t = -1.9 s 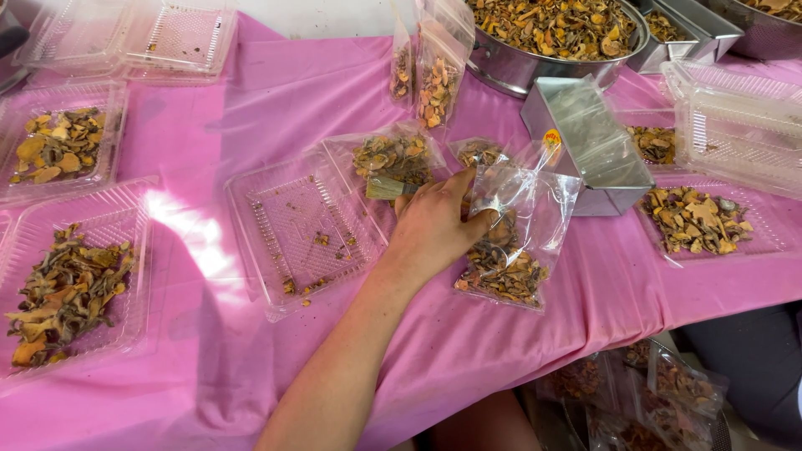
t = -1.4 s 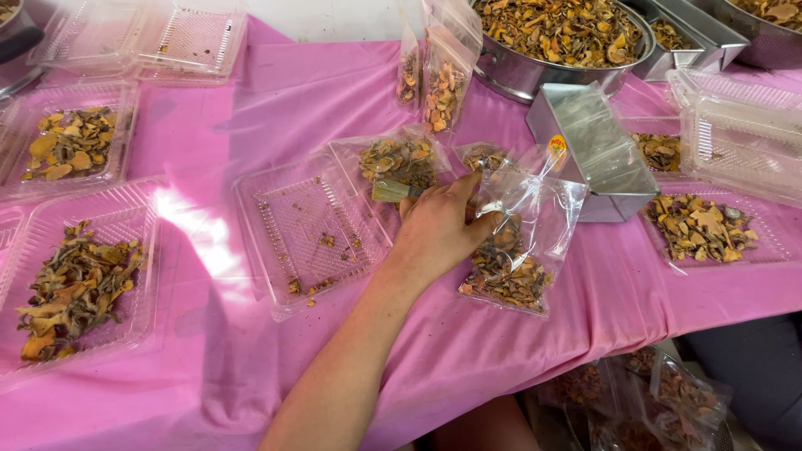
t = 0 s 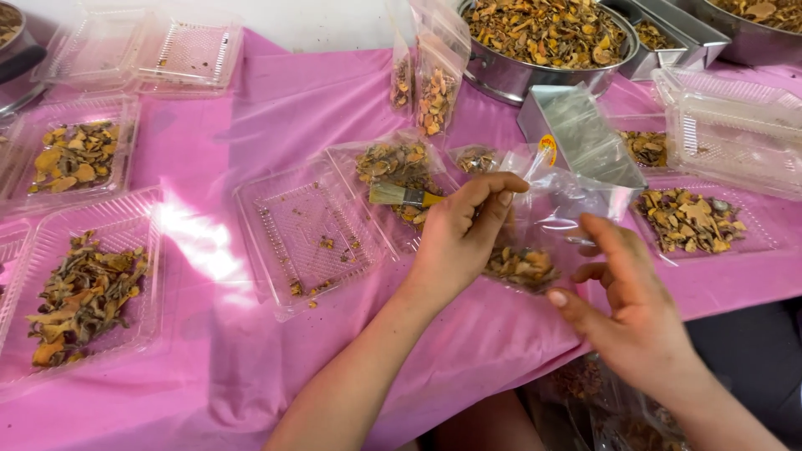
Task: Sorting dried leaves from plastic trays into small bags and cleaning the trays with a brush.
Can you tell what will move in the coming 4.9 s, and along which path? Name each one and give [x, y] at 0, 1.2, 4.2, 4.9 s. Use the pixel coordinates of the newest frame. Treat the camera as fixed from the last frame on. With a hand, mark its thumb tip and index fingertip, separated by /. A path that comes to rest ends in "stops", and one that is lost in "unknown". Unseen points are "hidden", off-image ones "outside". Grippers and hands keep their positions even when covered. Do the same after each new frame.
clear bag of dried leaves: [539, 238] [663, 433] hidden hidden
clear bag of dried leaves: hidden [500, 225] [654, 410] [645, 408]
left hand: [506, 195]/[522, 189] [501, 231]/[472, 173] [470, 200]/[469, 194] [466, 196]/[464, 201]
right hand: [557, 298]/[583, 216] [721, 437]/[724, 443] outside/[745, 410] outside/[709, 412]

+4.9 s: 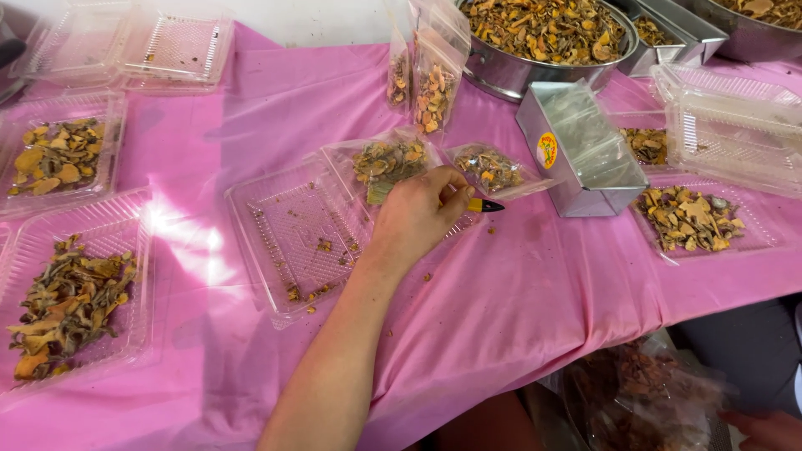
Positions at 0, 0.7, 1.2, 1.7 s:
small clear bag of dried leaves: [491, 172] [491, 172] [483, 168] [481, 113]
left hand: [467, 193]/[464, 198] [453, 184]/[453, 191] [364, 137]/[362, 135] [348, 186]/[324, 142]
right hand: [729, 445]/[703, 404] [691, 388]/[700, 401] [517, 195]/[488, 166] [523, 117]/[508, 84]

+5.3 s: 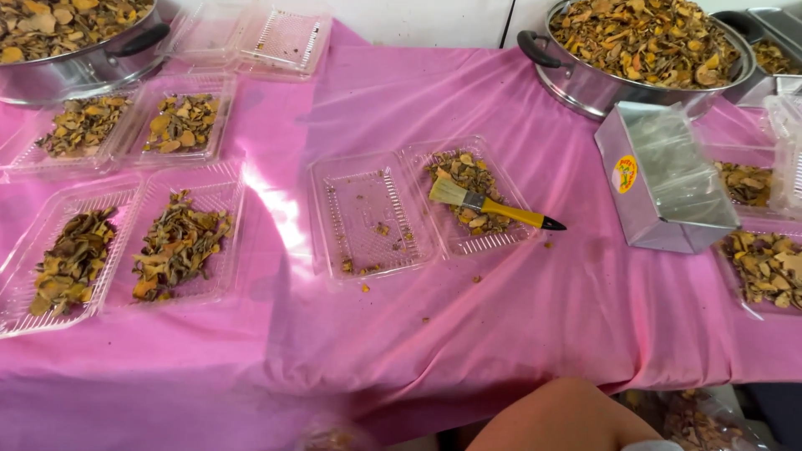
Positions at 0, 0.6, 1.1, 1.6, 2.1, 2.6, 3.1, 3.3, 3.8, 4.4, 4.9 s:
yellow-handled brush: [493, 207] [493, 207] [493, 207] [493, 207] [498, 201] [509, 186] [501, 147] [497, 140] [495, 144] [402, 125] [404, 153]
clear clamshell tray with dried leaves: [422, 208] [422, 208] [422, 208] [422, 208] [417, 211] [430, 204] [430, 203] [432, 206] [440, 199] [447, 205] [448, 202]

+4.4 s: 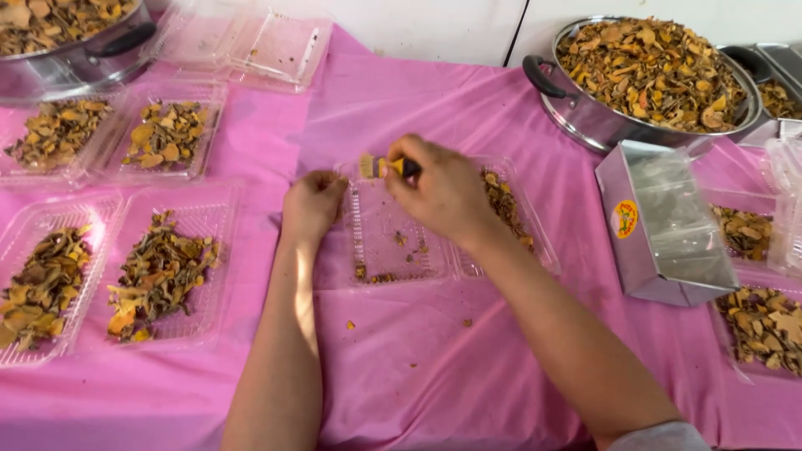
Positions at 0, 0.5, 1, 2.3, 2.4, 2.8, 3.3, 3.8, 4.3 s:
yellow-handled brush: [393, 167] [395, 193] [426, 179] [423, 215] [415, 234] [421, 223] [419, 230] [395, 220] [381, 227]
left hand: [346, 181]/[340, 183] [346, 181]/[340, 180] [346, 177]/[341, 178] [341, 177]/[335, 168] stops
right hand: [389, 178]/[390, 167] [399, 196]/[401, 193] [427, 181]/[432, 178] [416, 208]/[427, 214] [416, 211]/[426, 220] [417, 205]/[430, 218] [410, 220]/[422, 233] [409, 198]/[415, 216] [396, 211]/[402, 216]

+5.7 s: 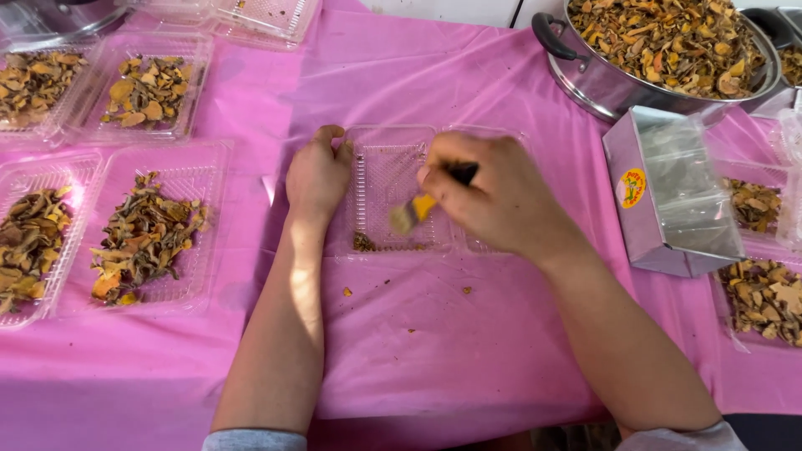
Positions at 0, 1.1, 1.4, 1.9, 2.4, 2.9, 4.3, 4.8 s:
yellow-handled brush: [429, 200] [617, 72] [760, 42] [757, 46] [693, 65] [533, 175] [524, 184] [531, 165]
yellow dried leaf piece: hidden hidden hidden hidden hidden [459, 151] [447, 143] [406, 154]
left hand: [347, 146]/[340, 137] [325, 108]/[305, 79] [468, 178]/[461, 178] [480, 186]/[459, 174] [454, 171]/[441, 172] [452, 151]/[454, 145] [432, 139]/[451, 124] [387, 155]/[396, 142]
right hand: [424, 182]/[428, 187] [668, 35]/[658, 44] outside outside [786, 13]/[771, 46] [564, 153]/[555, 181] [569, 172]/[551, 182] [568, 162]/[551, 174]

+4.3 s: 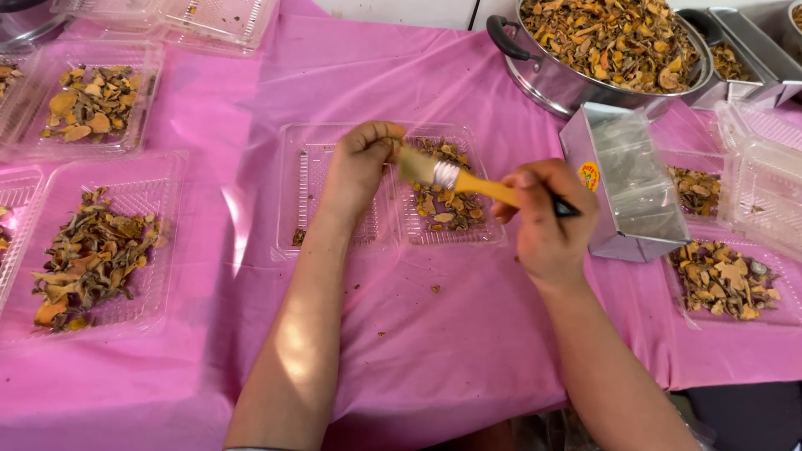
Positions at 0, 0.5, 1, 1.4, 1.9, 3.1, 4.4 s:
yellow-handled brush: [479, 185] [485, 166] [481, 168] [466, 168] [467, 168] [459, 178] [462, 171]
clear clamshell tray with dried leaves: [386, 190] [386, 190] [386, 190] [386, 190] [386, 190] [372, 182] [369, 181]
yellow dried leaf piece: [397, 149] [356, 162] [310, 177] stops
tan dried leaf piece: hidden hidden hidden [418, 155] [401, 148] hidden hidden
left hand: [392, 145]/[410, 129] [349, 162]/[358, 149] [402, 175]/[403, 174] [403, 164]/[404, 158] [381, 144]/[382, 111] [384, 180]/[365, 161] [398, 159]/[399, 159]
right hand: [520, 171]/[504, 182] [518, 162]/[505, 174] [501, 172]/[492, 179] [481, 183]/[476, 190] [477, 186]/[475, 189] [467, 178]/[472, 185] [484, 189]/[474, 193]

